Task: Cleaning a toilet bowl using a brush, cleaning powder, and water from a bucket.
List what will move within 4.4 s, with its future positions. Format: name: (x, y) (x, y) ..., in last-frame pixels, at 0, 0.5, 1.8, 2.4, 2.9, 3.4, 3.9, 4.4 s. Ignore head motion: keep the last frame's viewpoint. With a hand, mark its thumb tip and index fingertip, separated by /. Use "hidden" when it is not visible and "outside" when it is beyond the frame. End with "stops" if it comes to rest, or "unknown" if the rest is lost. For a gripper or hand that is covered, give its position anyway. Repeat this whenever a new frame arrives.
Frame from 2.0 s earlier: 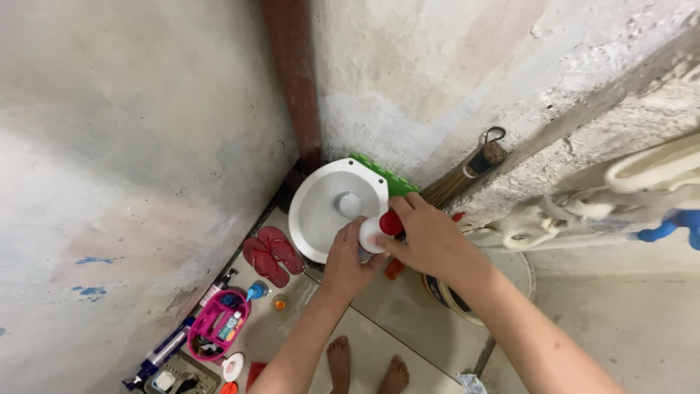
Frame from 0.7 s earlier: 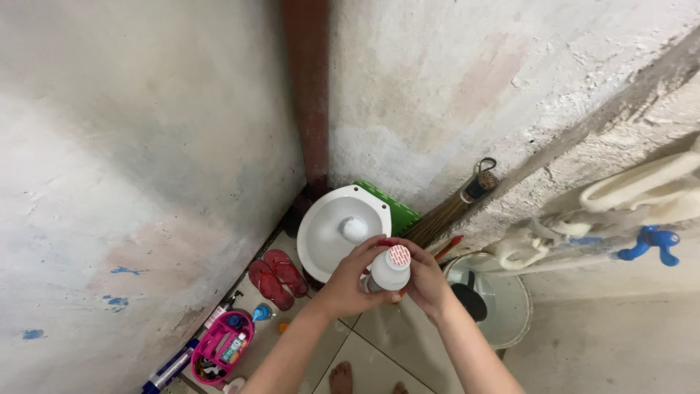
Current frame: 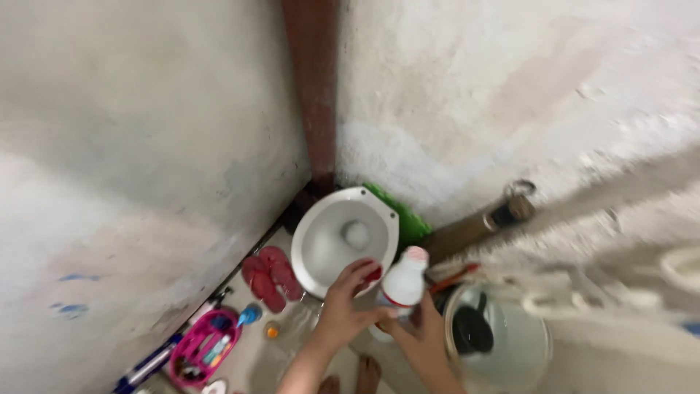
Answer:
white bleach bottle: (400, 290) (394, 222) (405, 191) (415, 213) (416, 241) (414, 257) (390, 278) (376, 275)
red bottle cap: (373, 274) (331, 279) (332, 276) (332, 277) (332, 281) (328, 288) (319, 289) (313, 290)
left hand: (388, 306)/(375, 267) (338, 284)/(330, 268) (339, 282)/(328, 266) (338, 283)/(328, 268) (337, 288)/(327, 272) (334, 294)/(325, 278) (325, 296)/(316, 280) (319, 296)/(309, 281)
right hand: (386, 313)/(403, 278) (397, 240)/(409, 219) (406, 195)/(404, 183) (415, 216)/(412, 206) (419, 244)/(414, 235) (418, 259)/(413, 252) (394, 280)/(390, 273) (369, 282)/(363, 275)

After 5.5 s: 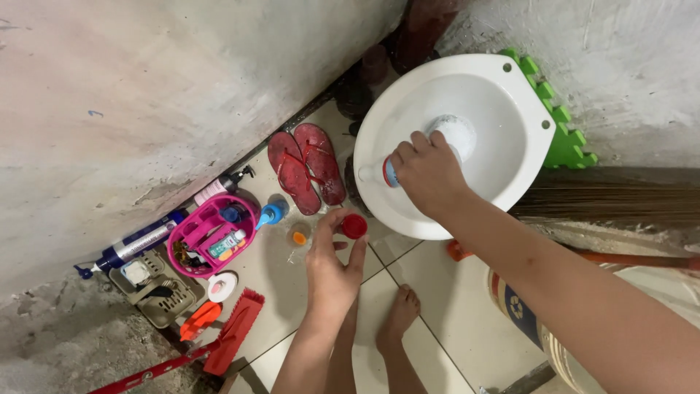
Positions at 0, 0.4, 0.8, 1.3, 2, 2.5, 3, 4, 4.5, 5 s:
white bleach bottle: (402, 169) (405, 171) (404, 138) (419, 117) (419, 113) (469, 88) (519, 72) (454, 138) (457, 128) (451, 176)
red bottle cap: (353, 225) (351, 222) (350, 220) (349, 216) (358, 208) (362, 208) (368, 203) stops
left hand: (364, 237)/(345, 209) (362, 233)/(341, 207) (360, 231)/(340, 205) (360, 226)/(340, 199) (369, 220)/(349, 192) (372, 221)/(356, 191) (376, 216)/(359, 186) (382, 216)/(367, 187) (385, 217)/(369, 189) (380, 218)/(363, 190)
right hand: (415, 176)/(405, 161) (423, 180)/(415, 168) (424, 147)/(415, 131) (439, 129)/(436, 111) (439, 120)/(439, 108) (484, 99)/(489, 84) (526, 94)/(542, 78) (457, 158)/(475, 146) (452, 146)/(477, 133) (466, 190)/(465, 169)

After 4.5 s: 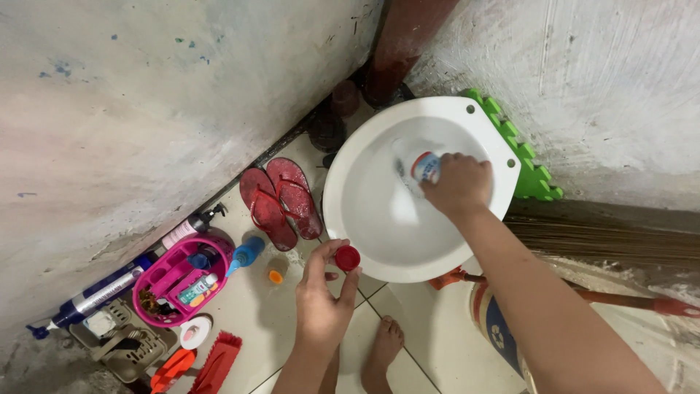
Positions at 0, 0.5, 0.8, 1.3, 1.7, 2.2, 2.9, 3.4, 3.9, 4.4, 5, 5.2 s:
white bleach bottle: (427, 167) (424, 215) (425, 183) (422, 206) (418, 215) (430, 209) (414, 221) (453, 180) (410, 180) (433, 187) (441, 219) (430, 223)
red bottle cap: (347, 257) (342, 258) (342, 260) (346, 261) (345, 262) (345, 262) (346, 264) (344, 263) (349, 258) (356, 254) (358, 254) (362, 255)
left hand: (357, 269)/(339, 241) (351, 270)/(334, 243) (352, 271)/(334, 244) (355, 273)/(337, 245) (355, 273)/(337, 246) (354, 274)/(336, 246) (356, 274)/(336, 246) (355, 274)/(336, 247) (359, 271)/(342, 242) (364, 268)/(349, 237) (366, 269)/(354, 238) (369, 269)/(356, 238)
right hand: (422, 186)/(446, 172) (439, 229)/(436, 207) (428, 204)/(436, 178) (444, 214)/(431, 197) (436, 226)/(424, 201) (446, 214)/(441, 209) (437, 229)/(432, 214) (445, 179)/(456, 186) (408, 169)/(417, 180) (434, 175)/(438, 187) (450, 209)/(443, 212) (443, 212)/(435, 213)

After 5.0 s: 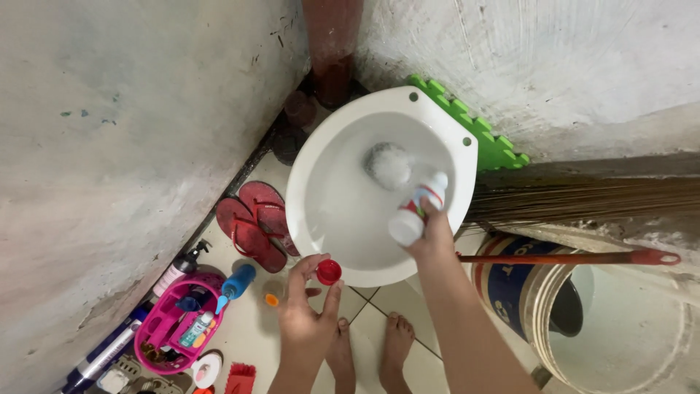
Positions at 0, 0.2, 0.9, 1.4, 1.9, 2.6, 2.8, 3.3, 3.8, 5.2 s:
white bleach bottle: (418, 209) (408, 215) (412, 234) (419, 199) (393, 181) (423, 215) (424, 233) (407, 253) (394, 260) (434, 245)
red bottle cap: (328, 271) (331, 272) (327, 276) (328, 273) (325, 273) (322, 278) (323, 280) (330, 289) (321, 289) (311, 306)
left hand: (339, 285)/(320, 257) (342, 284)/(322, 256) (339, 287)/(317, 259) (339, 286)/(317, 259) (338, 285)/(316, 259) (334, 290)/(311, 263) (334, 291)/(312, 264) (340, 301)/(320, 274) (330, 301)/(309, 274) (321, 318)/(293, 290)
right hand: (423, 198)/(420, 201) (417, 203)/(413, 204) (422, 223)/(417, 221) (424, 188)/(422, 186) (387, 180)/(397, 185) (437, 229)/(430, 218) (442, 242)/(437, 231) (432, 263)/(421, 250) (401, 282)/(404, 252) (447, 263)/(430, 236)

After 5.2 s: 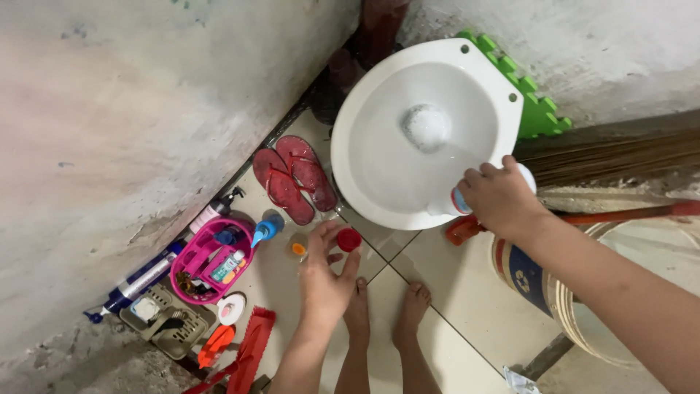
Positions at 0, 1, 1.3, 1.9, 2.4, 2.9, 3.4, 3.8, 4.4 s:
white bleach bottle: (470, 196) (430, 204) (456, 233) (495, 239) (525, 237) (524, 231) (524, 228) (532, 227) (537, 233)
red bottle cap: (348, 239) (354, 235) (383, 233) (455, 215) (468, 222) (470, 209) (475, 205) (486, 193) (483, 203)
left hand: (356, 251)/(331, 222) (363, 247)/(344, 220) (392, 244)/(377, 222) (461, 228)/(451, 203) (476, 210)/(461, 228) (481, 195)/(462, 211) (486, 192)/(464, 208) (491, 197)/(484, 188) (496, 194)/(465, 215)
right hand: (482, 214)/(467, 188) (437, 225)/(439, 195) (445, 256)/(463, 220) (492, 261)/(518, 225) (522, 256)/(553, 228) (527, 252)/(556, 221) (523, 252)/(555, 219) (525, 250)/(563, 219) (538, 253)/(576, 230)

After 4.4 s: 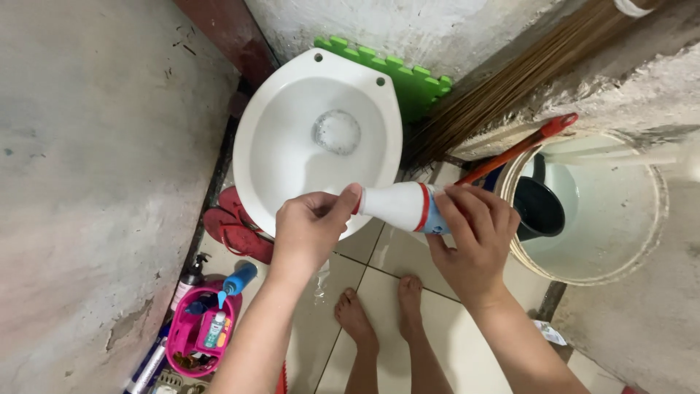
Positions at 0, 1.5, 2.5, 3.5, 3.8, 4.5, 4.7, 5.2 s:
white bleach bottle: (416, 208) (417, 226) (479, 313) (511, 316) (560, 354) outside outside outside
red bottle cap: (355, 200) (383, 192) (487, 316) (512, 320) (568, 353) outside outside outside
small white plastic sachet: (549, 333) (549, 333) (549, 333) (541, 330) (633, 354) outside outside hidden
left hand: (357, 189)/(350, 215) (398, 194)/(371, 183) (487, 327)/(489, 297) (518, 329)/(513, 301) (571, 367)/(571, 331) outside outside outside
right hand: (432, 224)/(437, 195) (403, 251)/(430, 209) (505, 354)/(512, 340) (541, 341)/(543, 338) (610, 352)/(604, 342) outside outside outside

